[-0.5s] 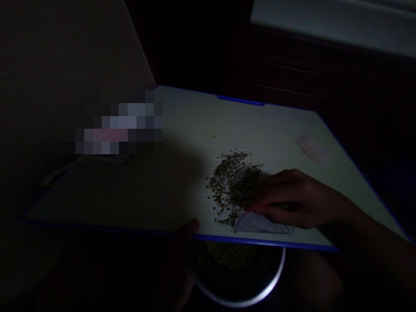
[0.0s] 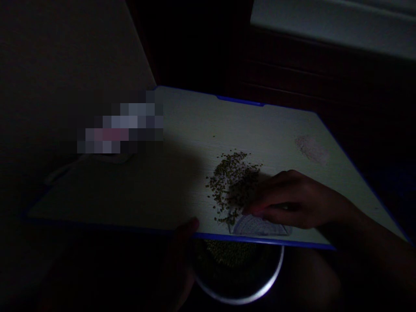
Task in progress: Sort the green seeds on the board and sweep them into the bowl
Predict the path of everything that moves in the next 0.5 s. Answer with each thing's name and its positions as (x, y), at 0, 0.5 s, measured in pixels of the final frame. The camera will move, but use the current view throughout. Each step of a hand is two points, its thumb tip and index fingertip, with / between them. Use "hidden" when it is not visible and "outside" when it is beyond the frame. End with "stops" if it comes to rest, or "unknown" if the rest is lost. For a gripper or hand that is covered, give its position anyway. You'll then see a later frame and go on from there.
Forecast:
right hand: (260, 216)/(247, 216) (259, 208)/(243, 208)

